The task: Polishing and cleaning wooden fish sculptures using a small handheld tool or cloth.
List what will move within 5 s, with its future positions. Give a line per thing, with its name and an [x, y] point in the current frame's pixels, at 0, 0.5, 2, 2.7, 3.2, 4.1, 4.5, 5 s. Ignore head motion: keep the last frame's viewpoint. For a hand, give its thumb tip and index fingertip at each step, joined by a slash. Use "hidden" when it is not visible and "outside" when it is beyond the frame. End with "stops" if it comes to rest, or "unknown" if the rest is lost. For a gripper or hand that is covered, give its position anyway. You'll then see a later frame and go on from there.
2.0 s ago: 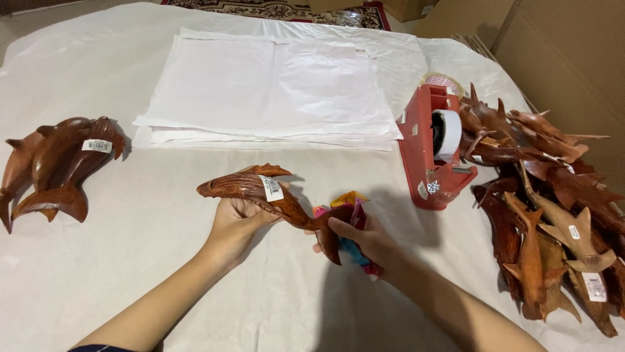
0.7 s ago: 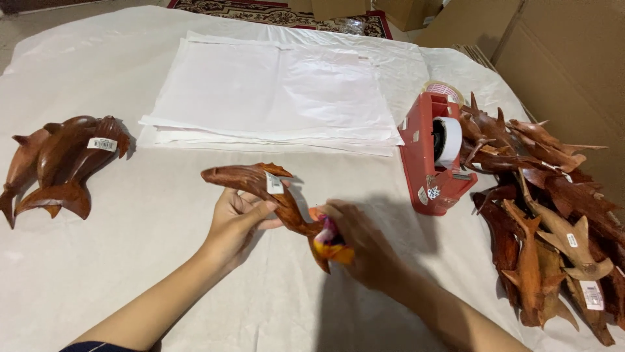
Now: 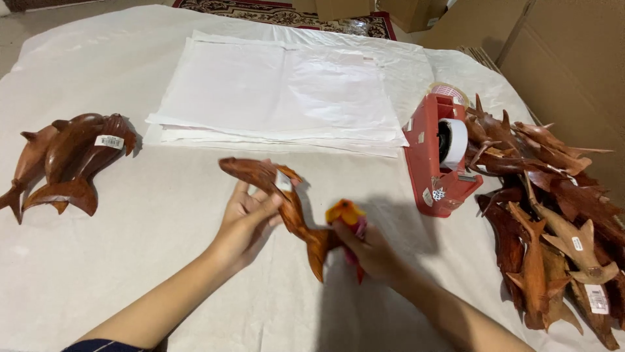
dark wooden whale sculpture: [280, 196] [176, 139] outside [9, 154] hidden hidden hidden hidden
multicolored polishing cloth: [349, 227] [353, 218] [343, 222] [344, 226] [342, 230] [527, 174] [519, 178] [596, 242]
light wooden hammerhead shark sculpture: [573, 242] [573, 242] [573, 242] [573, 242] [573, 242] [573, 242] [573, 242] [560, 229]
left hand: [280, 195]/[267, 165] [202, 142]/[188, 131] [15, 153]/outside outside [85, 108]/[87, 82] [316, 230]/[321, 228] stops
right hand: [338, 224]/[342, 247] [341, 210]/[339, 233] [333, 213]/[332, 233] [336, 217]/[332, 237] [339, 219]/[330, 211] [521, 174]/[541, 178] [530, 185]/[529, 187] [567, 234]/[590, 263]

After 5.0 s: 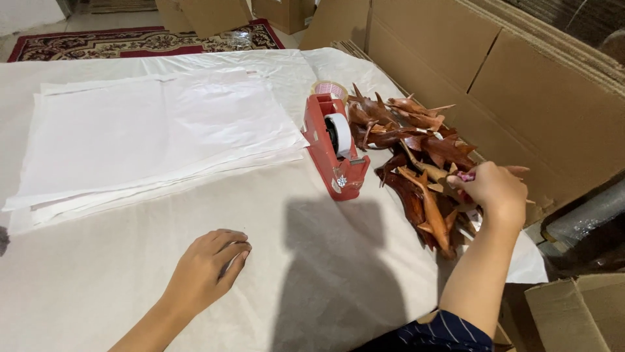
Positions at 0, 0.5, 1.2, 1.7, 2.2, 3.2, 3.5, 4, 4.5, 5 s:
multicolored polishing cloth: [465, 177] [461, 186] [489, 170] [293, 238] [300, 183] [262, 230] [249, 272] [269, 215] [245, 255] [258, 238]
light wooden hammerhead shark sculpture: [439, 176] [436, 175] [446, 146] [260, 240] [251, 218] [261, 241] [250, 225] [250, 229] [257, 226] [258, 226]
left hand: [244, 253]/[248, 250] [245, 255]/[248, 250] [247, 255]/[252, 250] [238, 257]/[264, 234] [236, 242]/[239, 218] [255, 259]/[265, 230] [237, 249]/[243, 216] [248, 259]/[241, 220] [247, 269]/[251, 225] [255, 272]/[254, 222]
right hand: [446, 178]/[467, 195] [445, 197]/[466, 188] [506, 149]/[495, 144] [287, 211]/[268, 216] [306, 192]/[308, 156] [273, 217]/[260, 212] [260, 266]/[244, 271] [277, 225]/[266, 197] [253, 257]/[243, 243] [262, 245]/[259, 229]

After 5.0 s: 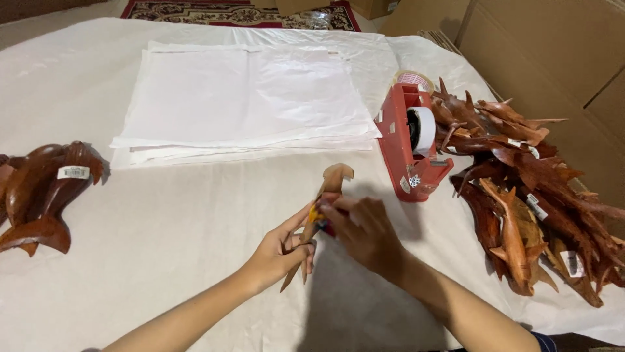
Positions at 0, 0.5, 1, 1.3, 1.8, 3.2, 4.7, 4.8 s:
multicolored polishing cloth: [321, 217] [340, 199] [321, 224] [347, 199] [308, 232] [319, 233] [363, 191] [357, 195]
light wooden hammerhead shark sculpture: [320, 205] [319, 203] [314, 209] [319, 216] [327, 216] [323, 219] stops
left hand: [309, 249]/[316, 201] [308, 241]/[311, 197] [303, 239]/[294, 191] [307, 243]/[300, 196] [309, 246]/[301, 197] [309, 247]/[298, 192] [299, 242]/[292, 190] [301, 246]/[297, 195]
right hand: [323, 224]/[325, 208] [344, 201]/[339, 192] [327, 234]/[316, 223] [363, 200]/[357, 203] [322, 240]/[306, 231] [327, 231]/[314, 224] [375, 191]/[359, 177] [355, 195]/[345, 181]

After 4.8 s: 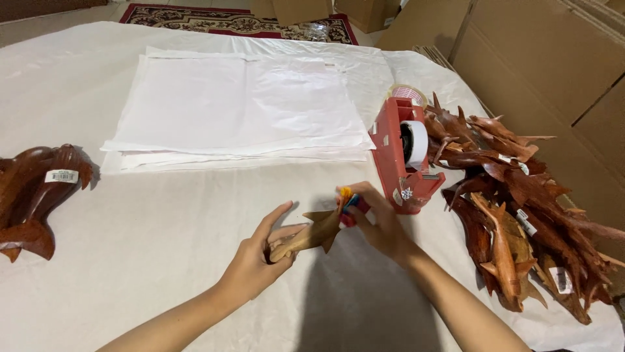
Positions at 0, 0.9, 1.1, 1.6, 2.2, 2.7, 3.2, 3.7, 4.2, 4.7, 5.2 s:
multicolored polishing cloth: [351, 205] [384, 178] [370, 191] [357, 204] [348, 218] [360, 190] [349, 216] [325, 223] [332, 241] [330, 247] [350, 193]
light wooden hammerhead shark sculpture: [317, 231] [325, 227] [312, 207] [321, 218] [317, 214] [316, 207] [310, 218] [315, 221] [314, 221] [312, 215] [307, 202]
left hand: [293, 255]/[291, 203] [299, 252]/[290, 199] [289, 237]/[271, 189] [296, 248]/[285, 198] [295, 244]/[283, 195] [295, 239]/[296, 202] [290, 246]/[295, 240] [298, 249]/[305, 249] [298, 248]/[303, 252] [303, 252]/[310, 237] [296, 242]/[306, 231]
right hand: [349, 205]/[339, 191] [386, 171]/[368, 172] [395, 175]/[370, 163] [358, 197]/[353, 195] [351, 198]/[353, 214] [373, 182]/[359, 164] [360, 190]/[357, 198] [341, 221]/[319, 208] [329, 221]/[331, 233] [327, 222]/[326, 234] [367, 195]/[362, 167]

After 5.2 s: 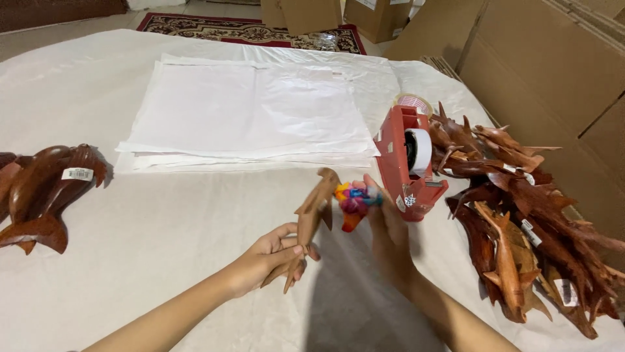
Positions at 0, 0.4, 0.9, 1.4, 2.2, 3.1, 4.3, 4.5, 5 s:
multicolored polishing cloth: [355, 201] [322, 212] [319, 208] [326, 218] [312, 260] [303, 260] [349, 217] [336, 232] [330, 254]
light wooden hammerhead shark sculpture: [312, 209] [309, 219] [307, 222] [315, 224] [305, 199] [333, 231] [301, 229] [303, 236] [299, 230]
left hand: [301, 248]/[311, 238] [302, 253]/[310, 244] [299, 249]/[309, 241] [309, 266]/[320, 255] [294, 242]/[305, 216] [311, 264]/[319, 227] [283, 220]/[291, 209] [293, 229]/[303, 222] [286, 223]/[296, 219]
right hand: [372, 204]/[368, 176] [324, 247]/[325, 214] [328, 231]/[320, 211] [335, 240]/[326, 220] [319, 266]/[310, 253] [310, 260]/[313, 258] [354, 208]/[343, 201] [340, 247]/[335, 222] [323, 257]/[322, 246]

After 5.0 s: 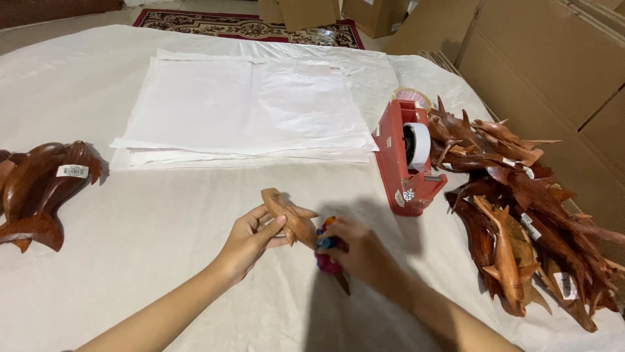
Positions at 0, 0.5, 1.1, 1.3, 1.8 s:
multicolored polishing cloth: [329, 247] [337, 251] [345, 241] [348, 230] [329, 233]
light wooden hammerhead shark sculpture: [298, 224] [298, 225] [290, 213] [287, 207] [300, 214]
left hand: [284, 217]/[294, 213] [285, 219]/[291, 208] [268, 204]/[274, 187] [264, 200]/[269, 183] [287, 214]/[287, 192]
right hand: [322, 251]/[321, 239] [323, 262]/[327, 242] [324, 250]/[329, 232] [331, 231]/[336, 227] [308, 238]/[310, 214]

